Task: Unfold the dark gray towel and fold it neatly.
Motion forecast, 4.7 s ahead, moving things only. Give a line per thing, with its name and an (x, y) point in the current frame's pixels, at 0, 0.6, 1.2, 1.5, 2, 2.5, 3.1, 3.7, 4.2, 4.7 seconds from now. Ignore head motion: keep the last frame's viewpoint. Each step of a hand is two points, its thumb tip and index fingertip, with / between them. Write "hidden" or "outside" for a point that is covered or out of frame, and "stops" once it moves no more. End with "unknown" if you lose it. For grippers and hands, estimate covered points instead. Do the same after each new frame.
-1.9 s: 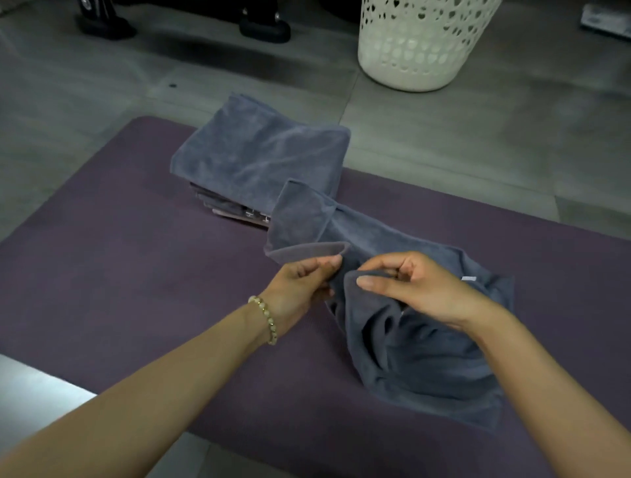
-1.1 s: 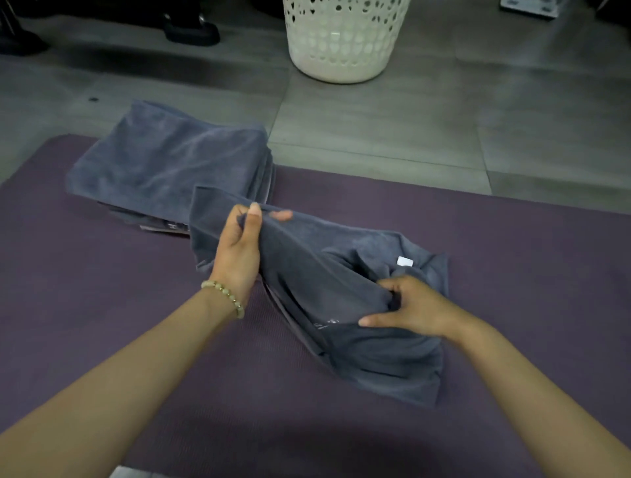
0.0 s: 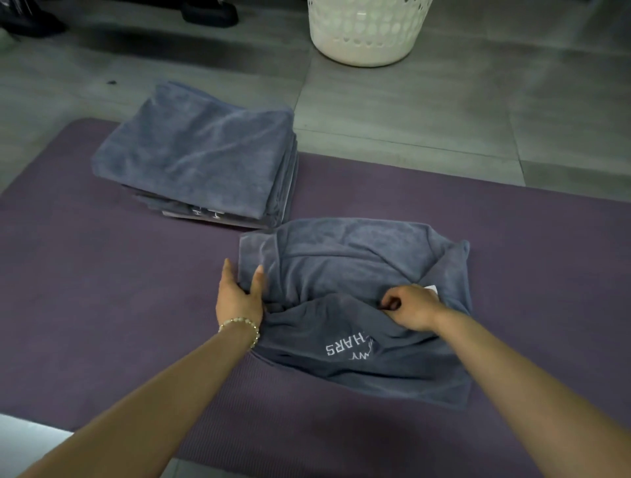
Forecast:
dark gray towel: (355, 306) (355, 296) (362, 304) (389, 301) (583, 343) hidden hidden outside (493, 298) (443, 315)
left hand: (261, 265)/(225, 258) (255, 258)/(238, 267) (283, 237)/(293, 241) (342, 218)/(363, 215) unknown
right hand: (374, 306)/(377, 303) (368, 228)/(367, 235) (333, 248)/(332, 251) (357, 207)/(352, 202) unknown

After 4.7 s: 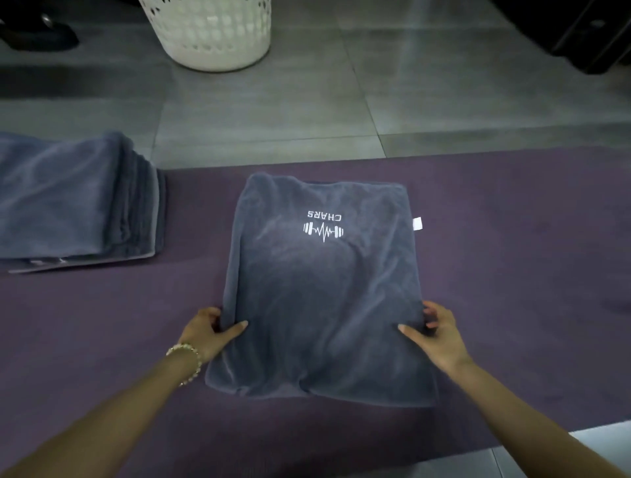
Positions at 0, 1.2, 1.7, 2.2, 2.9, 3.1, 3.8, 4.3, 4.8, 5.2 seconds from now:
dark gray towel: (323, 291) (318, 295) (315, 295) (321, 249) (322, 246) (320, 282) (316, 315) (321, 280) stops
left hand: (249, 325)/(225, 324) (217, 353)/(199, 352) (210, 345)/(199, 327) (211, 265)/(200, 269) (244, 246)/(236, 247) (225, 288)/(216, 295) (230, 309)/(227, 299) (230, 211)/(231, 220) (220, 265)/(216, 282) (210, 285)/(212, 291)
right hand: (398, 327)/(417, 308) (403, 355)/(428, 348) (409, 365)/(413, 366) (439, 284)/(441, 288) (406, 269)/(414, 273) (421, 323)/(421, 327) (426, 320)/(434, 330) (429, 230)/(432, 234) (407, 273)/(419, 292) (419, 297)/(425, 312)

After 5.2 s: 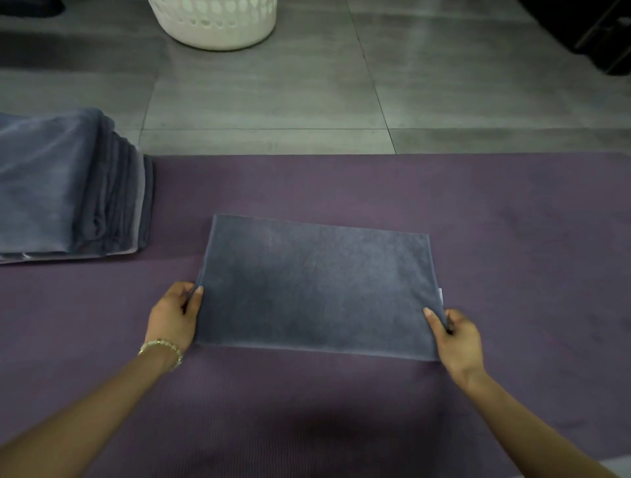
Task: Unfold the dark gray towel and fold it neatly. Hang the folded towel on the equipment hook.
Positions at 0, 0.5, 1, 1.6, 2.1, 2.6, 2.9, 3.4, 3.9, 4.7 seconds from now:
dark gray towel: (319, 289) (318, 290) (322, 290) (374, 297) (387, 297) (397, 299) (392, 295) (478, 253) hidden hidden
left hand: (198, 288)/(200, 294) (214, 302)/(196, 311) (235, 285)/(234, 274) (339, 311)/(331, 279) (364, 333)/(350, 290) (390, 325)/(367, 317) (379, 306)/(370, 312) (285, 250)/(271, 249) unknown
right hand: (427, 309)/(435, 328) (371, 327)/(375, 291) (373, 321)/(371, 295) (397, 306)/(392, 314) (440, 311)/(443, 314) (417, 349)/(406, 376) (392, 322)/(381, 317) (480, 239)/(501, 226) unknown

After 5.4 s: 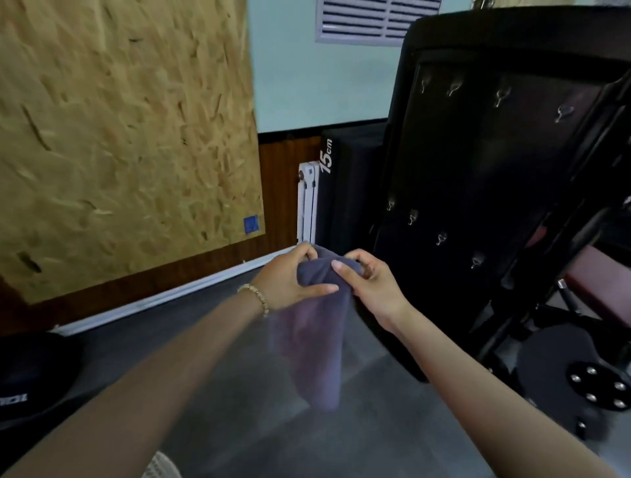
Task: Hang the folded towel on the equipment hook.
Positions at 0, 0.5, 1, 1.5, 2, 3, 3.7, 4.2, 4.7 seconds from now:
dark gray towel: (315, 325) (334, 189) (375, 130) (389, 81) (393, 87) (381, 104) (392, 119) (396, 150) hidden
left hand: (339, 289)/(319, 267) (352, 150)/(349, 158) (382, 108)/(373, 114) (396, 77)/(406, 74) (408, 88)/(418, 81) (405, 108)/(413, 99) (379, 144)/(378, 134) (398, 274)/(421, 262) outside
right hand: (334, 265)/(337, 272) (350, 158)/(340, 163) (388, 121)/(391, 126) (415, 81)/(411, 78) (423, 87)/(430, 82) (408, 99)/(411, 103) (413, 136)/(428, 136) (414, 328)/(448, 333) outside

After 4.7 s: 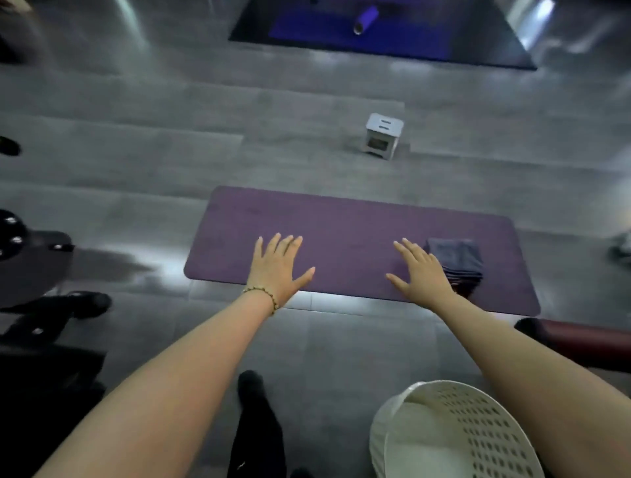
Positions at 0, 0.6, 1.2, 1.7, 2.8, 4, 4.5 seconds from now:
dark gray towel: (456, 256) (456, 256) (456, 256) (452, 255) (384, 185) outside hidden
left hand: (312, 263)/(298, 231) (385, 191)/(379, 177) (431, 215)/(425, 207) (437, 235)/(429, 240) (371, 167)/(368, 180) outside unknown
right hand: (387, 273)/(396, 241) (460, 228)/(480, 216) (467, 230)/(483, 225) (465, 249)/(475, 254) (409, 184)/(402, 200) outside unknown

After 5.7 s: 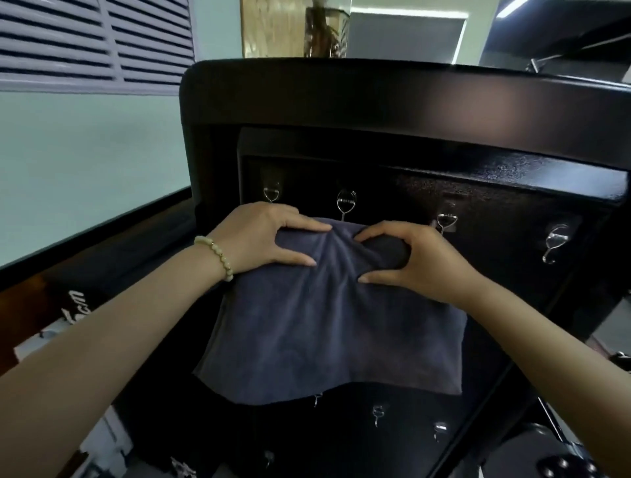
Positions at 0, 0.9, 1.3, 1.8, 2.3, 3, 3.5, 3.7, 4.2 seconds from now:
dark gray towel: (335, 310) (319, 312) (320, 340) (333, 331) (330, 316) hidden hidden hidden hidden
left hand: (321, 261)/(336, 222) (338, 282)/(330, 246) (350, 325)/(329, 257) (338, 360)/(313, 287) (312, 379)/(306, 325) outside unknown
right hand: (359, 279)/(354, 238) (352, 248)/(348, 235) (334, 287)/(337, 258) (323, 296)/(347, 270) (331, 293)/(353, 274) unknown

